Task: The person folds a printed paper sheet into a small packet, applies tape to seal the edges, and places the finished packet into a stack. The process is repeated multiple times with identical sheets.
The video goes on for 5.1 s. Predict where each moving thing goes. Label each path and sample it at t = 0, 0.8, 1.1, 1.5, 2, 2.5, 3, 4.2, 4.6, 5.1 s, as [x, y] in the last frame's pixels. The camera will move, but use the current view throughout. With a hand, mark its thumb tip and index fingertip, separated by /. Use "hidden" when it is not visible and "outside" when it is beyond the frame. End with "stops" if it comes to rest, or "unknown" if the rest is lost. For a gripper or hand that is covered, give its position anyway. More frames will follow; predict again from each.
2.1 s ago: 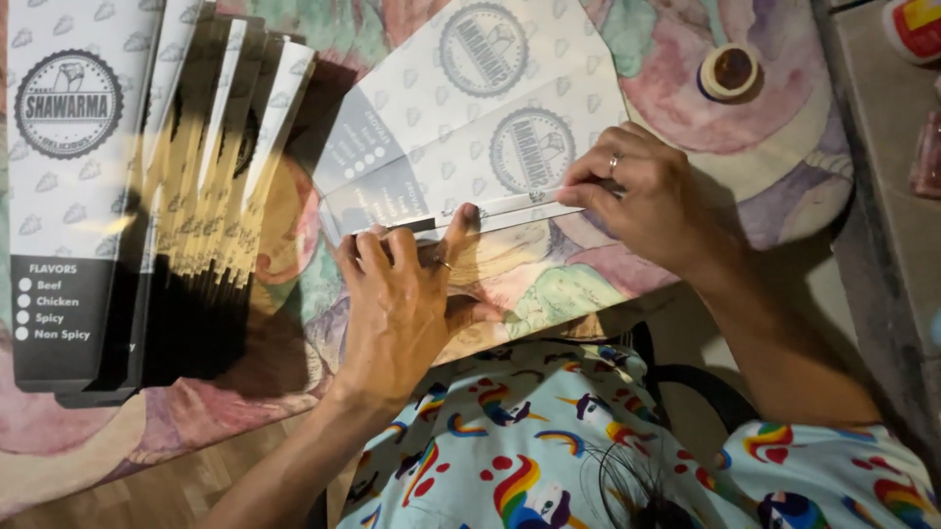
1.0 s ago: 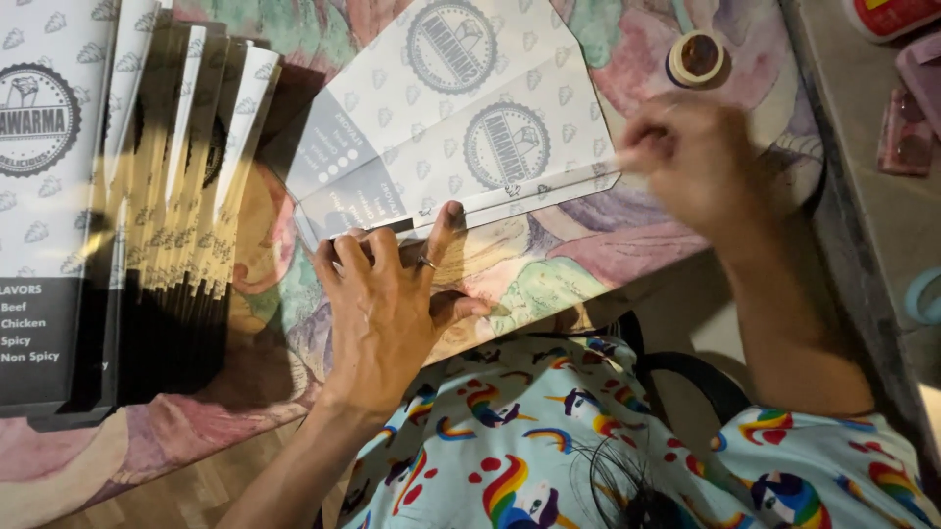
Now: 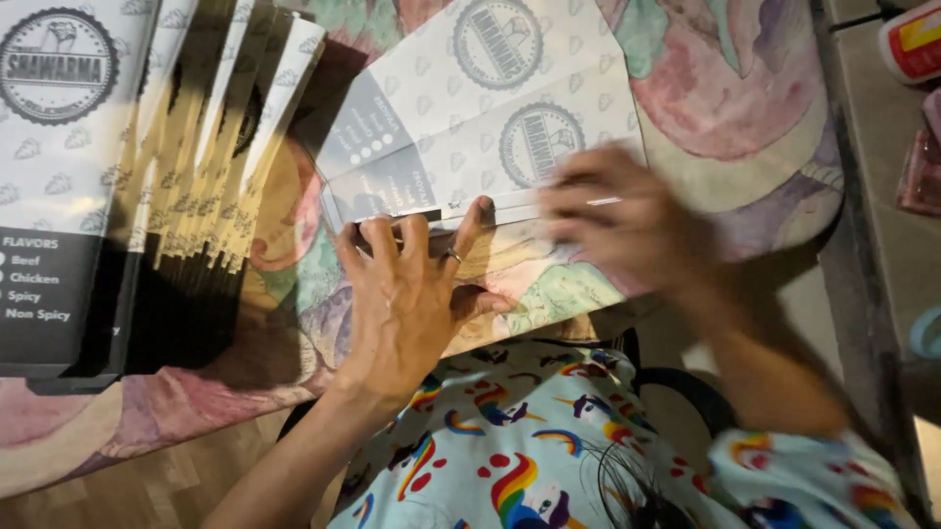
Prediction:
printed shawarma paper wrapper: [485, 125] [482, 120] [478, 121] [468, 118] [469, 127] [476, 120] [475, 119] [469, 117] [471, 119] [493, 71]
small round jar with cream rim: [570, 209] [651, 184] [502, 209] [430, 216] [407, 226] [456, 227] [464, 223] [284, 233] stops
left hand: [513, 305]/[482, 197] [515, 303]/[478, 199] [507, 300]/[456, 199] [472, 293]/[401, 217] [439, 263]/[411, 208] [459, 235]/[460, 222] [474, 223]/[455, 198] [374, 217]/[369, 235] [467, 273]/[438, 244] [467, 261]/[446, 230]
right hand: [551, 228]/[549, 213] [639, 208]/[646, 171] [502, 228]/[488, 202] [436, 231]/[414, 203] [455, 238]/[403, 180] [497, 227]/[491, 219] [492, 229]/[487, 217] [485, 209]/[488, 207] [483, 206]/[490, 209] [488, 148]/[509, 170]

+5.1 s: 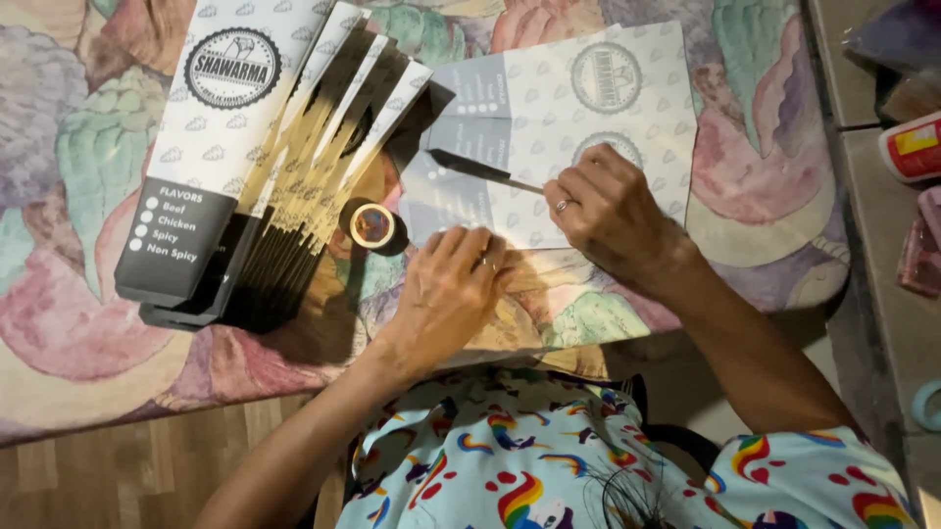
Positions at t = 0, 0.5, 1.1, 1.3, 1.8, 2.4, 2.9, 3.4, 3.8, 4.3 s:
printed shawarma paper wrapper: [566, 118] [555, 111] [557, 129] [554, 133] [569, 156] stops
left hand: [518, 271]/[503, 242] [539, 236]/[517, 185] [534, 240]/[504, 217] [548, 247]/[508, 208] [546, 252]/[513, 214] [480, 169]/[484, 168] [483, 167]/[486, 173] [478, 168]/[476, 179] [477, 171]/[474, 187] [479, 175]/[483, 183]
right hand: [552, 177]/[566, 198] [563, 150]/[584, 168] [543, 44]/[545, 42] [551, 53]/[555, 46] [528, 182]/[537, 182] [530, 187]/[538, 190] [540, 184]/[541, 189] [554, 191]/[547, 196] [637, 215]/[633, 218] [631, 216]/[633, 223]

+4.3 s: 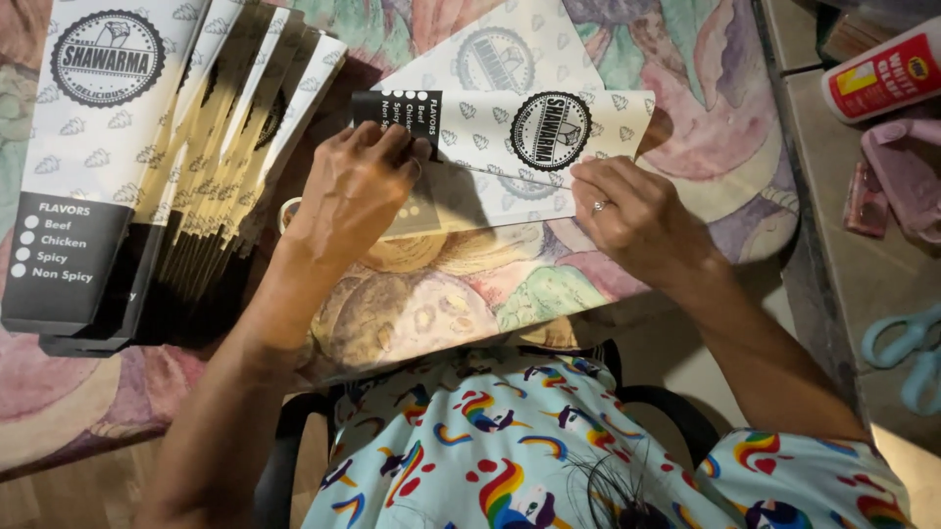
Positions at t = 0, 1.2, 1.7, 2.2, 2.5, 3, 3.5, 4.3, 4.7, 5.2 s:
printed shawarma paper wrapper: [507, 132] [505, 138] [509, 135] [504, 140] [528, 136] [495, 138] [500, 140] [497, 138] [507, 140] [509, 139]
small round jar with cream rim: [293, 216] [293, 216] [293, 216] [293, 216] [296, 218] [484, 118] [447, 98] [573, 114] [665, 137] [678, 130]
left hand: [412, 157]/[417, 166] [421, 157]/[436, 163] [437, 196]/[461, 173] [526, 268]/[499, 167] [483, 248]/[462, 202] [533, 279]/[502, 169] [528, 278]/[501, 168] [529, 277]/[500, 165] [497, 225]/[506, 170] [412, 162]/[417, 177]
right hand: [574, 187]/[577, 194] [594, 205]/[565, 197] [619, 226]/[557, 198] [567, 213]/[555, 203] [299, 245]/[298, 219] [488, 137]/[467, 114] [444, 119]/[428, 98] [565, 139]/[555, 125] [674, 144]/[653, 110] [595, 207]/[590, 207]

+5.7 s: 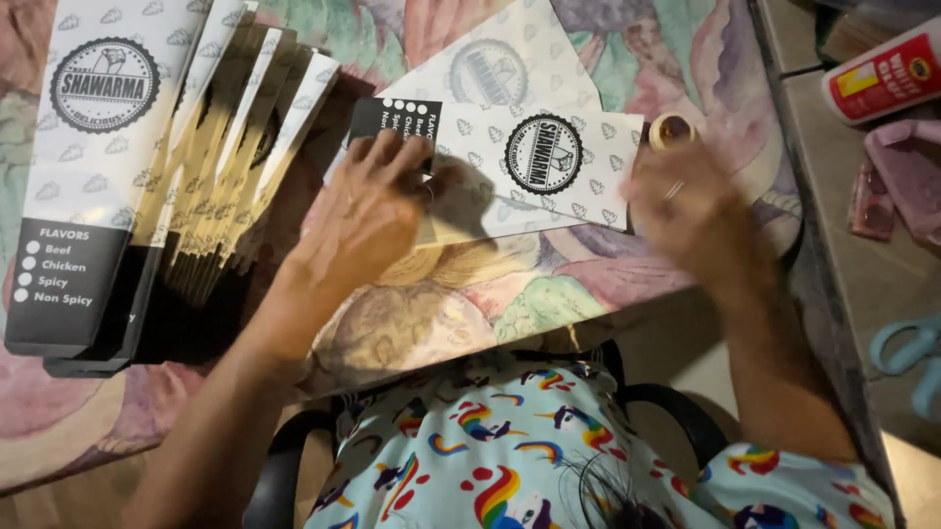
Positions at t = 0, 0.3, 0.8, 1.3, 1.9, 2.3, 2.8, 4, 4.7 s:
printed shawarma paper wrapper: [503, 150] [497, 146] [499, 143] [482, 140] [487, 149] [495, 152] [54, 131] [110, 167] [117, 177]
printed shawarma paper wrapper: [482, 88] [482, 88] [482, 88] [482, 88] [482, 88] [482, 88] [482, 88] [473, 143] [473, 140]
small round jar with cream rim: [672, 135] [668, 102] [359, 104] [610, 112] [403, 108] [680, 140] stops
left hand: [428, 210]/[417, 215] [480, 248]/[462, 173] [480, 238]/[461, 215] [481, 246]/[461, 198] [452, 211]/[467, 186] [468, 197]/[476, 183] outside [63, 242]/[76, 164] [207, 252]/[120, 197]
right hand: [634, 178]/[631, 186] [651, 117]/[656, 98] [348, 134]/[353, 120] [604, 132]/[606, 108] [421, 129]/[396, 98] [676, 145]/[681, 126] [674, 140]/[681, 120] [539, 228]/[538, 213] [536, 230]/[535, 213]

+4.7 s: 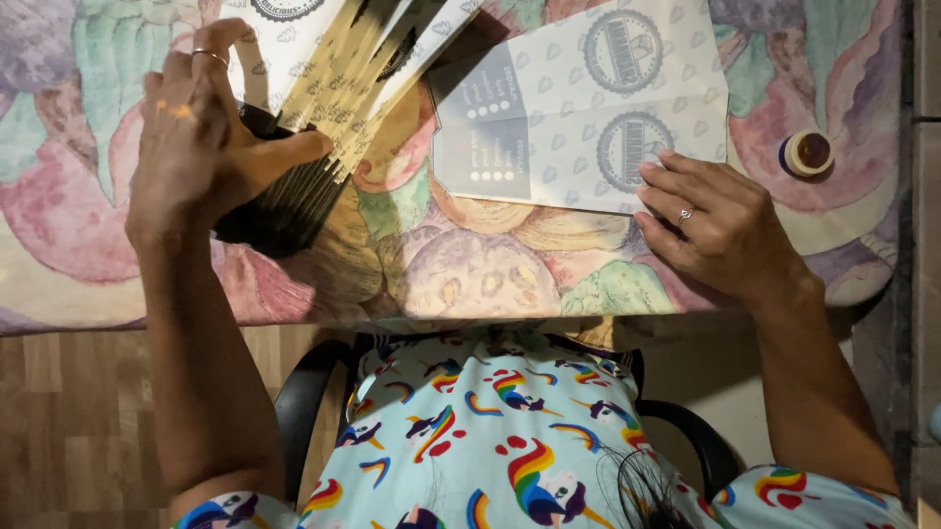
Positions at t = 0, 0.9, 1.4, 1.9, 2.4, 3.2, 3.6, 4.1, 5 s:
printed shawarma paper wrapper: [268, 51] [242, 59] stops
left hand: [321, 151]/[257, 75] [487, 173]/[508, 183] [511, 202]/[521, 173] [515, 199]/[524, 172] [515, 189]/[517, 177] [478, 187]/[464, 180] [477, 174]/[460, 176] [467, 167]/[446, 171] [490, 214]/[498, 182]
right hand: [636, 212]/[641, 194] [649, 190]/[648, 187] [648, 190]/[648, 187] [647, 194]/[647, 192] [632, 184]/[640, 180] [555, 194]/[564, 197] [559, 188]/[568, 195] [559, 181]/[566, 177] [568, 184]/[571, 177]

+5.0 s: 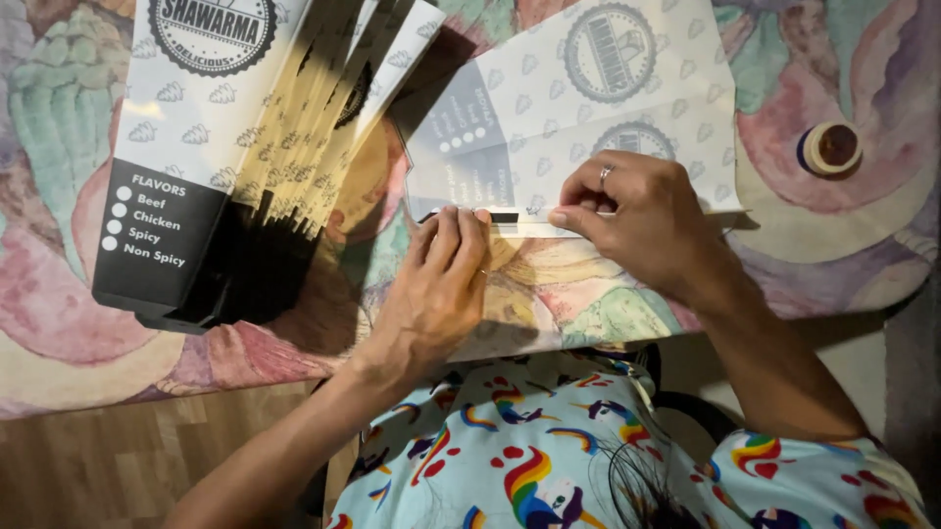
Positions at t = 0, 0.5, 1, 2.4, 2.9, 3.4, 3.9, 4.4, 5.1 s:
printed shawarma paper wrapper: [573, 129] [588, 129] [587, 136] [590, 134] [593, 131] [585, 129] [579, 131] stops
small round jar with cream rim: [829, 150] [829, 150] [829, 150] [595, 227] [594, 224] [595, 220] [613, 218] [557, 223] [534, 233]
left hand: [476, 258]/[482, 221] [550, 299]/[552, 213] [565, 310]/[568, 212] [571, 309]/[560, 210] [579, 307]/[559, 209] [576, 310]/[561, 209] [565, 306]/[537, 209] [543, 310]/[498, 207] [554, 254]/[552, 216]
right hand: [560, 214]/[561, 208] [629, 209]/[638, 210] [643, 214]/[678, 215] [579, 255]/[584, 231] [568, 251]/[578, 223] [572, 247]/[579, 223] [591, 248]/[595, 222] [544, 249]/[542, 208] [579, 266]/[585, 231]

